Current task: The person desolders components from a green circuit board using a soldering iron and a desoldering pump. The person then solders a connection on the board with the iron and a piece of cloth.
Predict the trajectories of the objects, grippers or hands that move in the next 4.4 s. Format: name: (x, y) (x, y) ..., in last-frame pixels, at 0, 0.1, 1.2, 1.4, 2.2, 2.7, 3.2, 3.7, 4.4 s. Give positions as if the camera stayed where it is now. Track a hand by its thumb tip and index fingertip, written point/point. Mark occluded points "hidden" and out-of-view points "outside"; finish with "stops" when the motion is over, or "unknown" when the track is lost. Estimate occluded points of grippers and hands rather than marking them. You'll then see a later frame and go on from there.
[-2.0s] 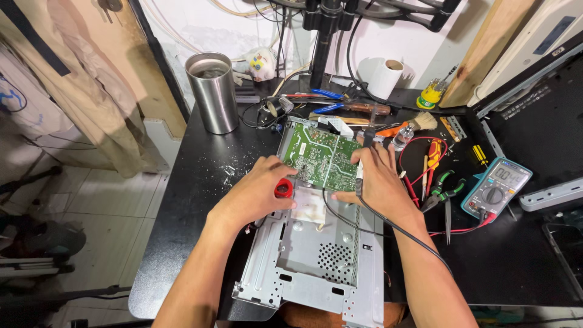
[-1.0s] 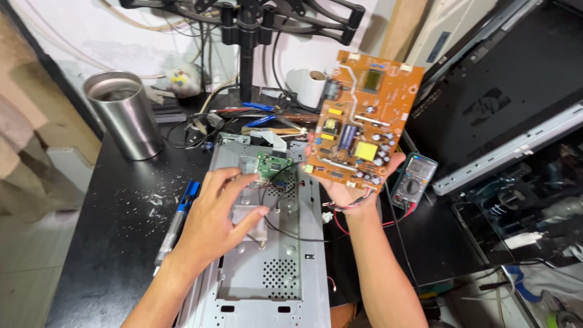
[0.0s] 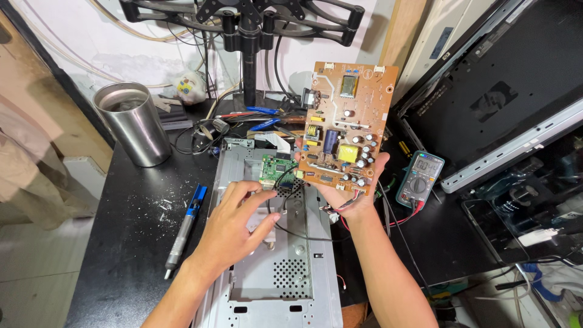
green and brown circuit board: (347, 126) (344, 128) (288, 155) (289, 155) (274, 161) (274, 145) (267, 146) (254, 146) (253, 149)
left hand: (276, 219)/(272, 195) (277, 220)/(273, 195) (296, 228)/(285, 198) (294, 228)/(285, 192) (280, 211)/(274, 199) (270, 203)/(275, 192) (259, 191)/(267, 187) (241, 184)/(251, 179) (240, 185)/(251, 177)
right hand: (396, 159)/(331, 118) (390, 159)/(323, 120) (323, 191)/(281, 183) (324, 191)/(284, 182) (311, 195)/(281, 173) (270, 201)/(313, 168) (269, 200)/(306, 173) (263, 221)/(301, 177) (265, 213)/(301, 178)

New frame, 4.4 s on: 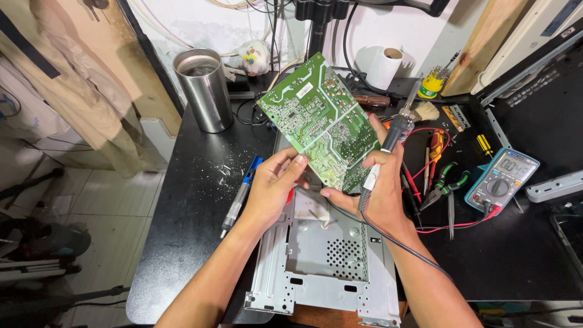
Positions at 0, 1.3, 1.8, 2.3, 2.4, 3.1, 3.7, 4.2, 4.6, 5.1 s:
green and brown circuit board: (319, 123) (314, 121) (315, 117) (317, 114) (312, 110) (295, 114) (290, 111) stops
soldering iron with white handle: (392, 139) (384, 144) (382, 145) (378, 145) (379, 144) (372, 149) (352, 161) stops
left hand: (302, 159)/(312, 152) (293, 151)/(306, 143) (297, 156)/(306, 139) (311, 171)/(303, 134) (307, 167)/(299, 132) (292, 163)/(284, 133) (287, 160)/(278, 132) stops
right hand: (324, 190)/(370, 158) (317, 197)/(357, 162) (317, 194)/(355, 162) (315, 195)/(354, 161) (321, 192)/(354, 161) (384, 152)/(372, 138) (361, 163)/(350, 155) stops

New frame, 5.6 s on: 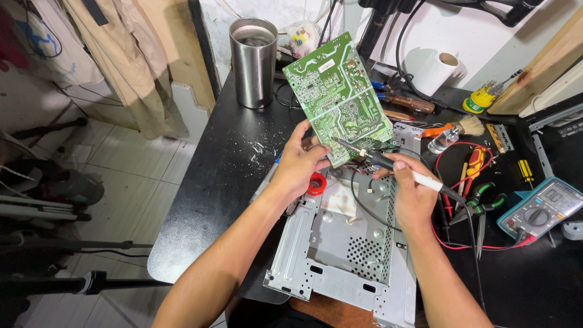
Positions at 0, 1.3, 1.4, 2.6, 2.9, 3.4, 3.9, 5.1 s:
green and brown circuit board: (338, 99) (346, 107) (346, 107) (371, 135) (371, 136) (370, 137) (371, 139) (372, 143)
soldering iron with white handle: (389, 164) (386, 165) (386, 165) (403, 158) stops
left hand: (327, 148)/(321, 119) (325, 147)/(324, 123) (324, 147)/(324, 125) (330, 144)/(341, 130) (331, 144)/(341, 130) (332, 144)/(342, 132) stops
right hand: (398, 162)/(387, 157) (395, 161)/(384, 157) (395, 161)/(384, 157) (406, 160)/(405, 152) (403, 158)/(402, 150) stops

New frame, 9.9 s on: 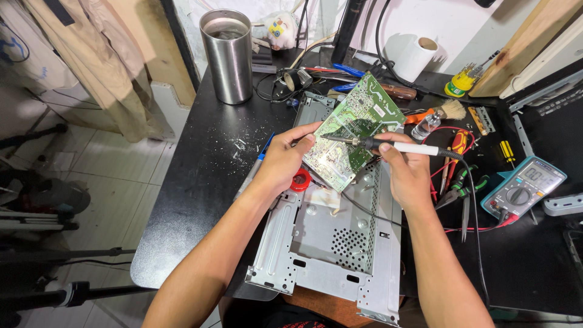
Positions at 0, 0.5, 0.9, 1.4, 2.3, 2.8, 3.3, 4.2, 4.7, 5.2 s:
green and brown circuit board: (353, 130) (353, 130) (353, 130) (345, 111) (356, 111) (364, 96) (372, 100) (370, 107) (373, 103) (377, 103)
soldering iron with white handle: (381, 144) (381, 144) (389, 139) (423, 136) (412, 134) (422, 135) (436, 136) (449, 130) (442, 131) (422, 135)
left hand: (314, 137)/(324, 125) (314, 137)/(323, 125) (314, 137)/(323, 125) (302, 127)/(311, 113) (307, 128)/(316, 114) (313, 129)/(320, 108) (326, 146)/(329, 118) (341, 162)/(337, 119) (349, 169)/(344, 117) (356, 178)/(348, 126)
right hand: (383, 147)/(381, 137) (382, 148)/(379, 137) (396, 141)/(390, 132) (416, 144)/(422, 120) (374, 148)/(406, 125) (377, 149)/(414, 131) (399, 143)/(433, 127) (413, 139)/(452, 123) (408, 142)/(445, 121) (358, 171)/(417, 124)

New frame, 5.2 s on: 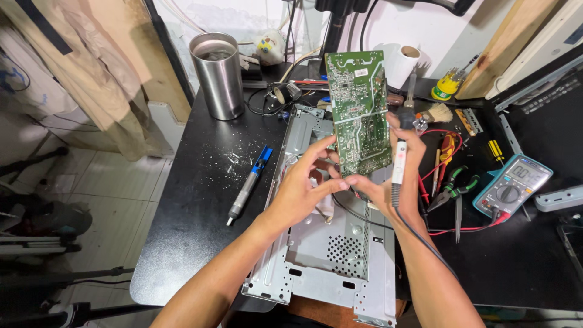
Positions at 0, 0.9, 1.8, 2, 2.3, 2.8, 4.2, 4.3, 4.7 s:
green and brown circuit board: (359, 114) (335, 122) (325, 145) (330, 148) (330, 148) (336, 146) (357, 152) stops
soldering iron with white handle: (403, 141) (378, 127) (362, 150) (382, 136) (415, 136) (402, 146) (444, 140) (447, 147) (446, 160)
blue and silver desoldering pump: (249, 184) hidden (254, 172) (249, 176) (249, 148) (283, 149) (327, 116) (329, 126) (327, 134)
left hand: (345, 186)/(333, 137) (298, 182)/(283, 174) (259, 179)/(250, 152) (255, 166)/(248, 151) (257, 140)/(261, 135) (290, 155)/(282, 142) (305, 98)/(321, 96) (300, 99)/(320, 106) (311, 120)/(319, 118)
right hand: (345, 179)/(398, 131) (348, 179)/(370, 126) (342, 191)/(350, 144) (352, 172)/(369, 136) (405, 138)/(401, 131) (381, 146)/(392, 136) (437, 142)/(439, 131) (445, 144)/(441, 137) (449, 153)/(446, 154)

